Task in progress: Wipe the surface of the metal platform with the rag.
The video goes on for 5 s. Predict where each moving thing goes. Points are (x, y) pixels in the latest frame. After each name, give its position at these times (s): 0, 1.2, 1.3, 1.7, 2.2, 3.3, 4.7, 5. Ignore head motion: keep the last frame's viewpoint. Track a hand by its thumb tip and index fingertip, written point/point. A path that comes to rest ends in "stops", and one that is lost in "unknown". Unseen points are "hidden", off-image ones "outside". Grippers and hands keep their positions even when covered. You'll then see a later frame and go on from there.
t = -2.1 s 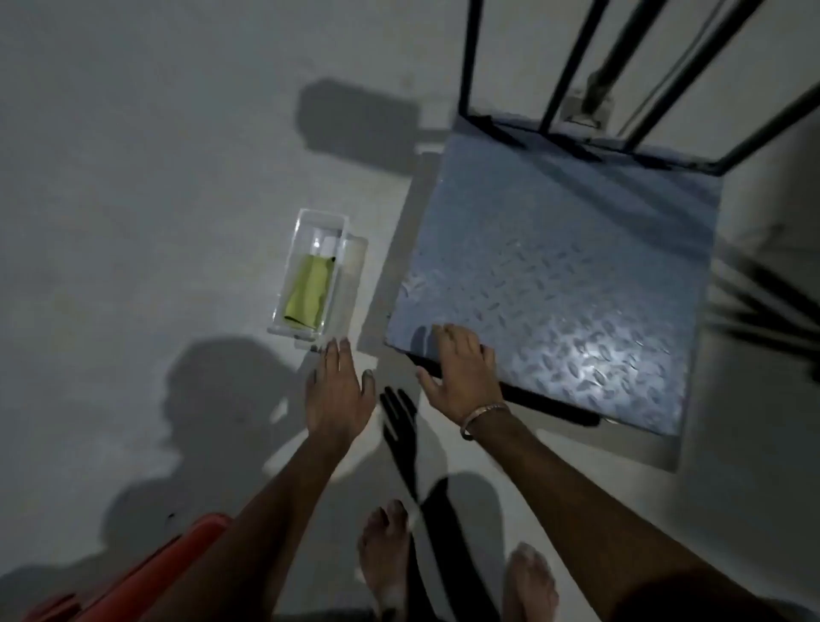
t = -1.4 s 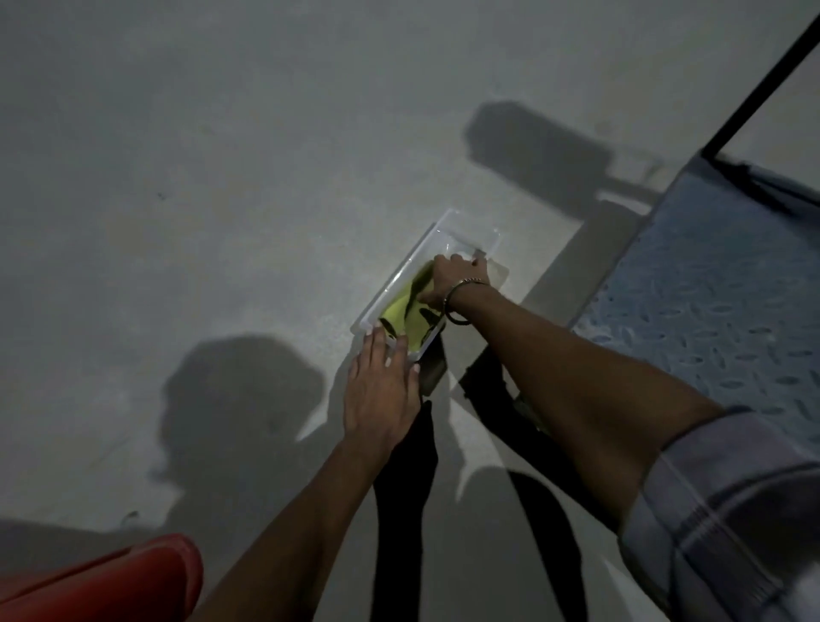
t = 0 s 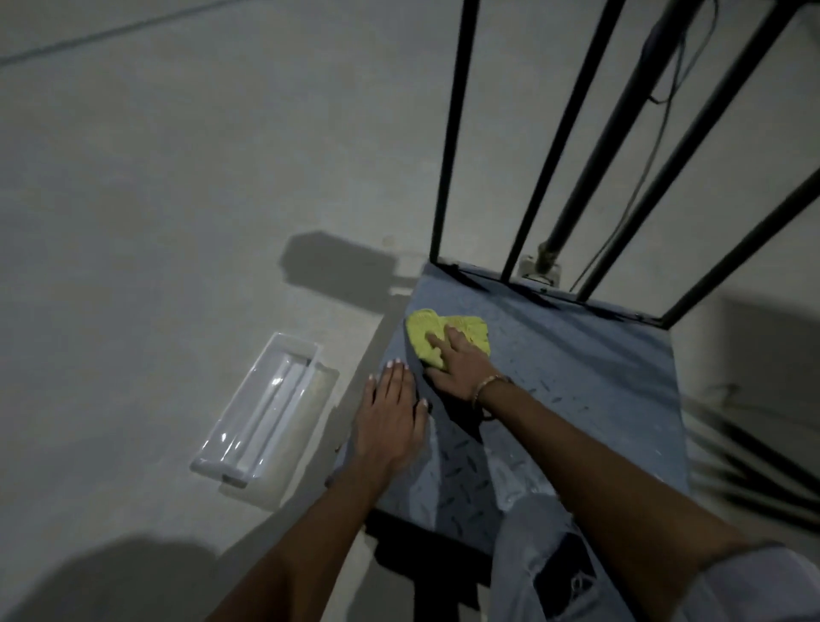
yellow-green rag: (446, 336) (438, 289) (452, 288) (439, 277) (572, 301) (504, 295) (674, 290) (621, 300)
left hand: (420, 402)/(402, 377) (432, 373)/(420, 344) (430, 372)/(419, 343) (428, 371)/(420, 342) (429, 388)/(442, 355) (491, 378)/(482, 352) stops
right hand: (425, 370)/(432, 331) (424, 314)/(418, 290) (433, 307)/(434, 287) (443, 303)/(437, 280) (545, 325)/(568, 306) (499, 312)/(501, 295) (659, 336)/(674, 303) (614, 331)/(613, 314)

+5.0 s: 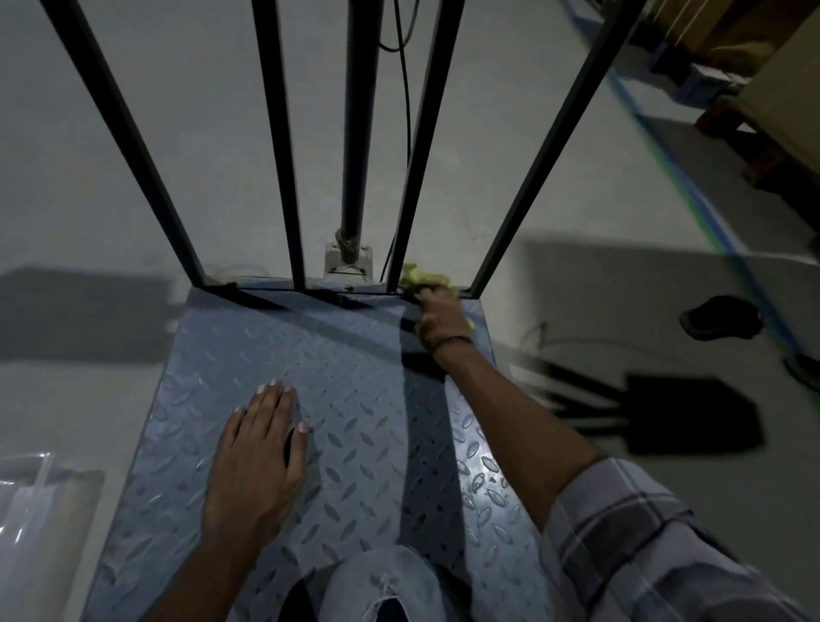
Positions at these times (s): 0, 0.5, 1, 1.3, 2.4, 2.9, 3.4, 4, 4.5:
yellow-green rag: (427, 281) (449, 277) (453, 265) (438, 286) (328, 277) (261, 302) (251, 277) (234, 248) (262, 276)
left hand: (298, 429)/(285, 395) (298, 431)/(284, 398) (300, 429)/(285, 400) (301, 431)/(285, 399) (272, 422)/(238, 395) (229, 446)/(213, 402) (220, 440)/(196, 402) stops
right hand: (429, 314)/(426, 294) (450, 297)/(444, 286) (449, 282)/(445, 281) (439, 300)/(439, 291) (308, 304)/(310, 295) (276, 304)/(282, 297) (231, 297)/(231, 291) (225, 297)/(211, 277) (254, 303)/(245, 271)

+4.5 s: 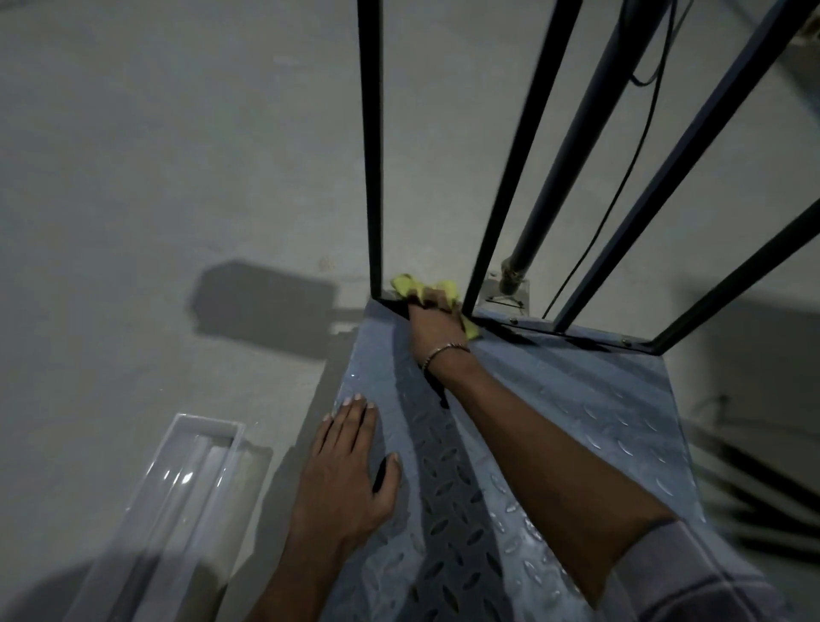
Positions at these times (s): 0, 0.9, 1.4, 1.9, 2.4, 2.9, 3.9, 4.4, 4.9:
yellow-green rag: (433, 296) (497, 331) (565, 351) (379, 333) (552, 388) (490, 350) (392, 444) (554, 428) (769, 516)
left hand: (390, 457)/(370, 409) (385, 465)/(374, 433) (379, 466)/(364, 427) (383, 463)/(369, 430) (380, 464)/(372, 435) (383, 477)/(371, 444) (337, 564)/(333, 534) (379, 567)/(377, 520) (412, 585)/(383, 524)
right hand: (423, 321)/(417, 290) (480, 362)/(477, 335) (556, 372)/(546, 349) (412, 372)/(406, 333) (538, 411)/(545, 376) (497, 388)/(492, 341) (382, 488)/(380, 442) (551, 480)/(552, 444) (727, 576)/(742, 546)

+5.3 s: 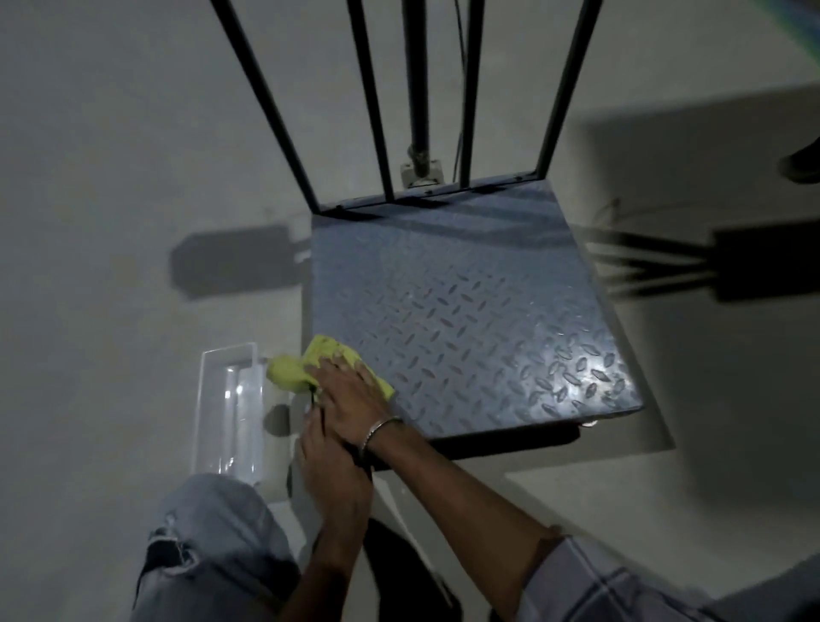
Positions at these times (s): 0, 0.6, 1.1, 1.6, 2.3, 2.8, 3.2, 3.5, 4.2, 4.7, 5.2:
yellow-green rag: (323, 367) (448, 324) (523, 334) (564, 309) (351, 409) (408, 386) (597, 348) (545, 367) (592, 314) (622, 225) (574, 226)
left hand: (345, 427)/(328, 407) (327, 428)/(329, 413) (316, 407)/(318, 404) (339, 409)/(329, 370) (324, 350)/(322, 318) (350, 341)/(345, 316) (433, 340)/(424, 309) (454, 326)/(440, 305) (542, 298)/(526, 271) (553, 256)/(535, 234) (552, 254)/(540, 227)
right hand: (321, 391)/(309, 360) (428, 350)/(443, 327) (496, 353)/(512, 328) (544, 335)/(553, 316) (342, 454)/(330, 415) (406, 423)/(394, 389) (581, 376)/(588, 356) (529, 394)/(530, 363) (600, 362)/(590, 323) (623, 245)/(617, 233) (577, 239)/(567, 234)

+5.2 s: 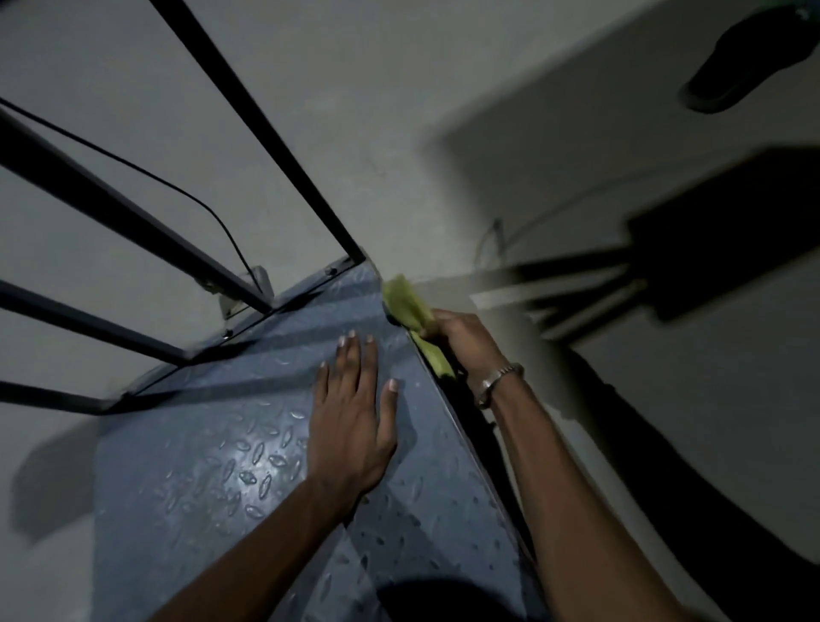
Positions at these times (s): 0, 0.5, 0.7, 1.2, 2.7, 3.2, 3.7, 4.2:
yellow-green rag: (414, 319) (399, 292) (428, 304) (470, 412) (550, 576) (535, 550) (557, 586) (601, 615)
left hand: (386, 382)/(366, 342) (385, 382)/(367, 342) (387, 381)/(369, 341) (388, 380)/(368, 340) (480, 565)/(457, 494) (488, 569)/(466, 498) (495, 567)/(469, 495) (498, 591)/(471, 507)
right hand: (422, 338)/(411, 332) (414, 316)/(399, 307) (440, 322)/(423, 297) (473, 409)/(472, 410) outside/(546, 578) (571, 604)/(533, 551) outside/(558, 611) outside

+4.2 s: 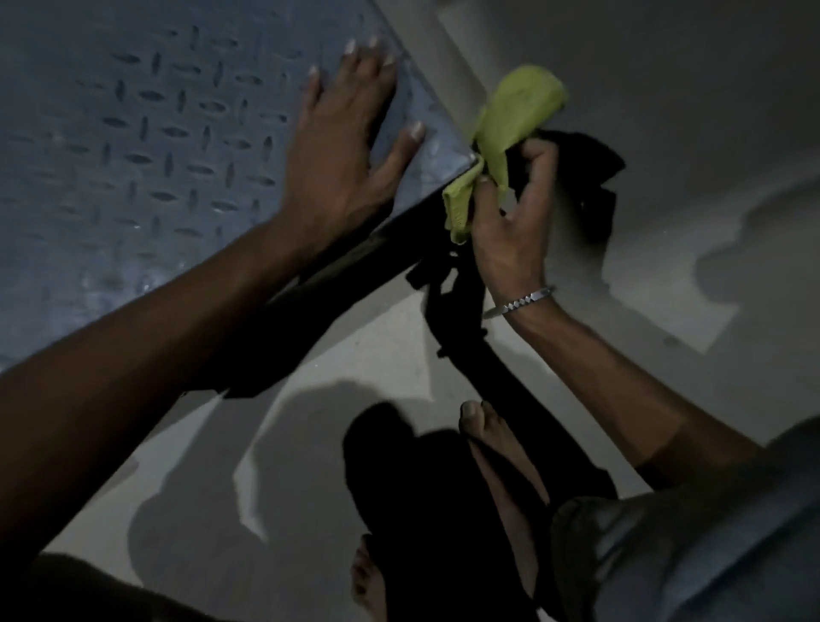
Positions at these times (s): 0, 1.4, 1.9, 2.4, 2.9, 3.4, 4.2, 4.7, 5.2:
yellow-green rag: (506, 135) (316, 249) (186, 337) (60, 422) (24, 437) (172, 397) hidden hidden (460, 202)
left hand: (413, 118)/(381, 55) (164, 395)/(66, 342) unknown
right hand: (490, 181)/(507, 157) (345, 288)/(319, 222) unknown

